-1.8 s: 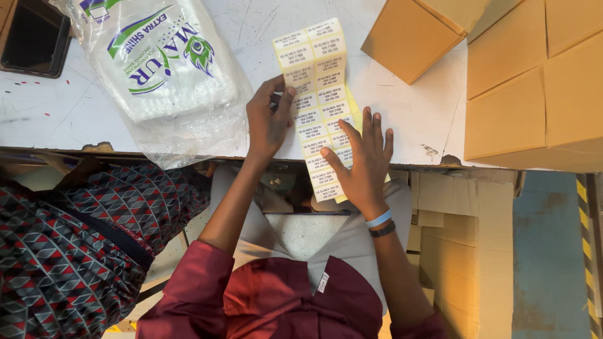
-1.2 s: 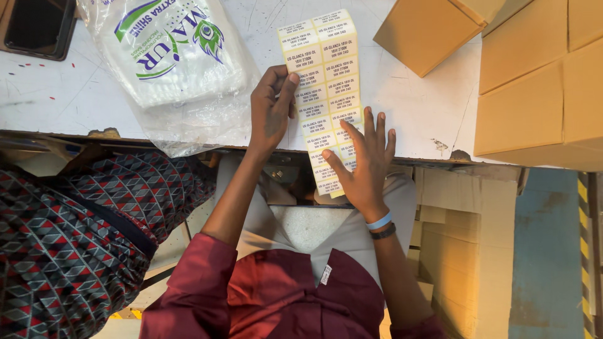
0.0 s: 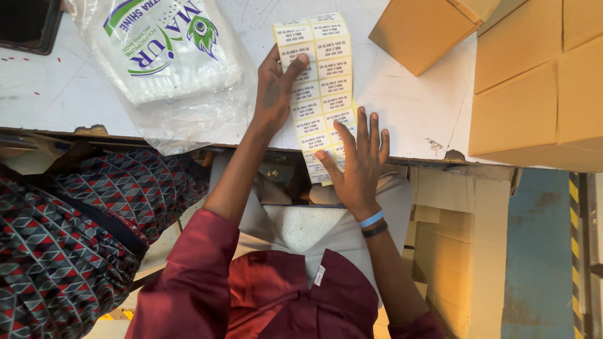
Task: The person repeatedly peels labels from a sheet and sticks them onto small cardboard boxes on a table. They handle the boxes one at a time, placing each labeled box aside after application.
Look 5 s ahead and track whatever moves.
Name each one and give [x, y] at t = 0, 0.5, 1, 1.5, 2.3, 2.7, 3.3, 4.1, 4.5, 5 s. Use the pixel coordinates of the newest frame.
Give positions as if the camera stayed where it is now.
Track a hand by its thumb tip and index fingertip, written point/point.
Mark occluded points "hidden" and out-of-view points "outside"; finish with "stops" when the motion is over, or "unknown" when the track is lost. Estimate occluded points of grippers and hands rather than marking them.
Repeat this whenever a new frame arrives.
label sheet with yellow backing: [320, 98] [320, 101] [324, 110] [321, 109] [342, 92] [324, 112] stops
small cardboard box: [426, 28] [426, 28] [426, 28] [426, 28] [426, 15] [409, 45] [405, 51] stops
left hand: [307, 58]/[308, 47] [305, 60]/[311, 54] [315, 64]/[319, 58] [311, 50]/[322, 70] [311, 46]/[295, 25] [314, 51]/[307, 36] stops
right hand: [319, 152]/[337, 123] [319, 153]/[337, 123] [346, 68]/[361, 36] [349, 69]/[353, 58] [438, 40]/outside [430, 59]/outside outside outside stops

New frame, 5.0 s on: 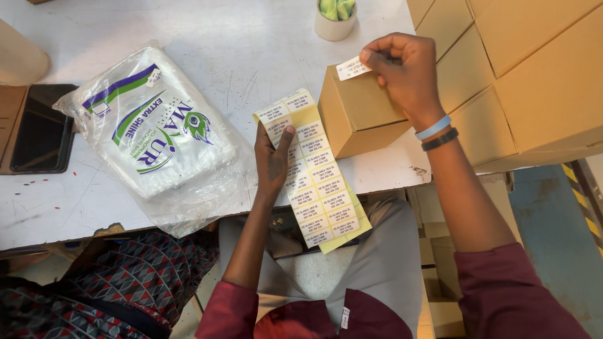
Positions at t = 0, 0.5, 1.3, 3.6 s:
label sheet with yellow backing: [311, 169] [311, 171] [310, 177] [315, 240]
white printed label: [353, 68] [348, 74] [372, 74] [372, 74]
right hand: [362, 55]/[364, 57] [360, 60]/[365, 62] [355, 65]/[377, 42] outside

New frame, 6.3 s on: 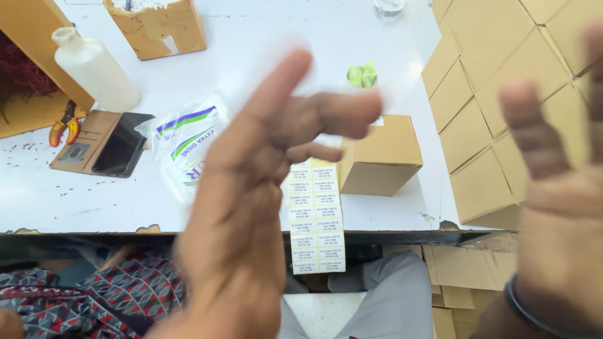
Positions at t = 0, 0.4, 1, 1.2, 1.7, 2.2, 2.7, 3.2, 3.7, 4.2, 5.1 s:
label sheet with yellow backing: [315, 215] [315, 210] [316, 202] [323, 201] [301, 202] [308, 195] [295, 236] [316, 227] [316, 253] [317, 251] [332, 226]
small cardboard box: [380, 153] [375, 155] [343, 123] [330, 108] [306, 92] stops
small cardboard box: hidden hidden hidden hidden outside outside [387, 142] [376, 155] stops
white printed label: [378, 121] [369, 122] [333, 93] [319, 77] [302, 58] stops
white printed label: hidden hidden hidden hidden hidden hidden hidden hidden [335, 242] [337, 244] [369, 111]
left hand: [291, 219]/[324, 116] [320, 189]/[300, 166] [302, 186]/[277, 158] [296, 182]/[276, 159] [283, 192]/[283, 179] [285, 182]/[285, 179] [261, 231]/[264, 215] [296, 235]/[298, 220] [309, 238]/[320, 241] [313, 242]/[324, 243] [312, 180]/[315, 185]

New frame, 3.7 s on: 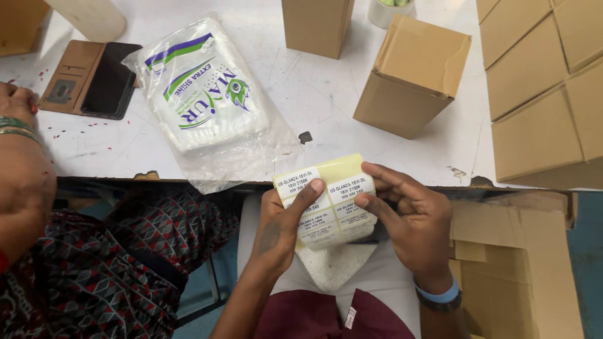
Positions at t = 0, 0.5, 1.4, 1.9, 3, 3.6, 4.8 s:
label sheet with yellow backing: [327, 202] [329, 201] [345, 172] [330, 170] [332, 168] [332, 167] [328, 180]
small cardboard box: [412, 75] [412, 75] [402, 80] [388, 96] [382, 93] [383, 90] [323, 38]
white printed label: [350, 190] [356, 194] [403, 18] [393, 21] [361, 55] [361, 55] outside
left hand: [318, 186]/[331, 189] [324, 191]/[336, 191] [323, 117]/[326, 125] [318, 122]/[325, 131] [319, 120]/[325, 130] [320, 121]/[326, 130] [330, 157]/[333, 152]
right hand: [360, 198]/[366, 165] [369, 197]/[378, 173] [417, 10]/[420, 14] [394, 25]/[399, 28] [366, 61]/outside [374, 48]/[395, 40] [323, 75]/[330, 24]

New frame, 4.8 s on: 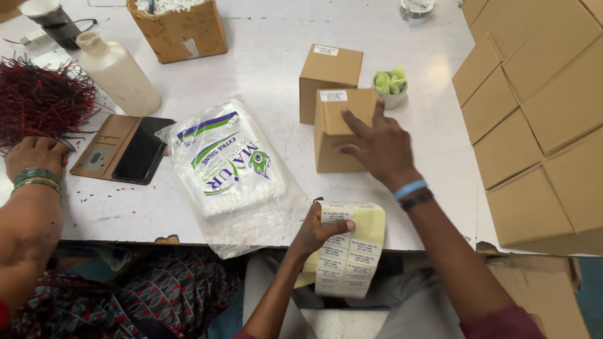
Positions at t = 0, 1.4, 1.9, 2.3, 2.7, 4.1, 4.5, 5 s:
label sheet with yellow backing: [347, 247] [344, 249] [334, 252] [356, 260] [359, 274] [343, 239] [341, 243] [341, 236]
small cardboard box: [345, 130] [328, 102] stops
small cardboard box: hidden [575, 208] [411, 187] stops
white printed label: [334, 95] [310, 69] stops
left hand: [349, 225]/[350, 220] [347, 218]/[347, 221] [317, 206]/[328, 203] [351, 244]/[355, 243] [332, 250]/[355, 272] [334, 224]/[339, 215] stops
right hand: [340, 153]/[346, 113] [541, 215]/[590, 179] [428, 218]/[418, 176] [383, 254]/[385, 226] [367, 256]/[368, 243] [407, 149]/[407, 139] stops

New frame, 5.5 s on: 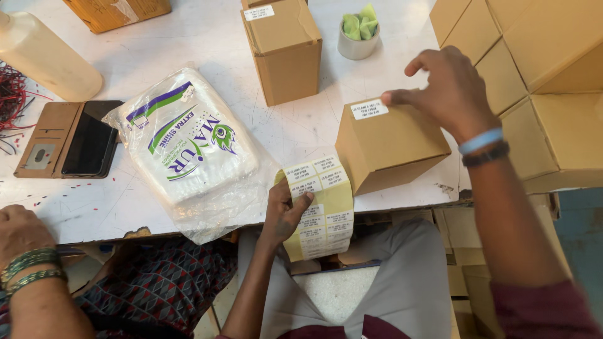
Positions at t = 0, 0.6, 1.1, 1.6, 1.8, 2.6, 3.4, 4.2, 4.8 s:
label sheet with yellow backing: [318, 207] [319, 206] [319, 210] [323, 216] [322, 224] [329, 210] [337, 223] [332, 233] [334, 236]
small cardboard box: [392, 143] [382, 141] [353, 116] [311, 75] [323, 99] [323, 99] [323, 99] hidden hidden
small cardboard box: hidden hidden hidden hidden hidden [526, 185] [402, 203] stops
white printed label: [369, 109] [370, 107] [330, 84] [288, 36] [283, 50] hidden hidden hidden hidden
left hand: [310, 194]/[316, 185] [310, 193]/[316, 182] [314, 210]/[318, 201] [314, 211]/[318, 203] [314, 202]/[317, 193] [316, 204]/[314, 183] [317, 204]/[317, 183] [268, 172]/[288, 165] [292, 176]/[291, 157]
right hand: [383, 103]/[414, 78] [400, 86]/[390, 78] [334, 154]/[352, 106] [295, 101]/[306, 50] [373, 106]/[394, 70] [509, 196]/[552, 168] [385, 219]/[383, 199] [370, 241]/[364, 217] [373, 246]/[368, 226]

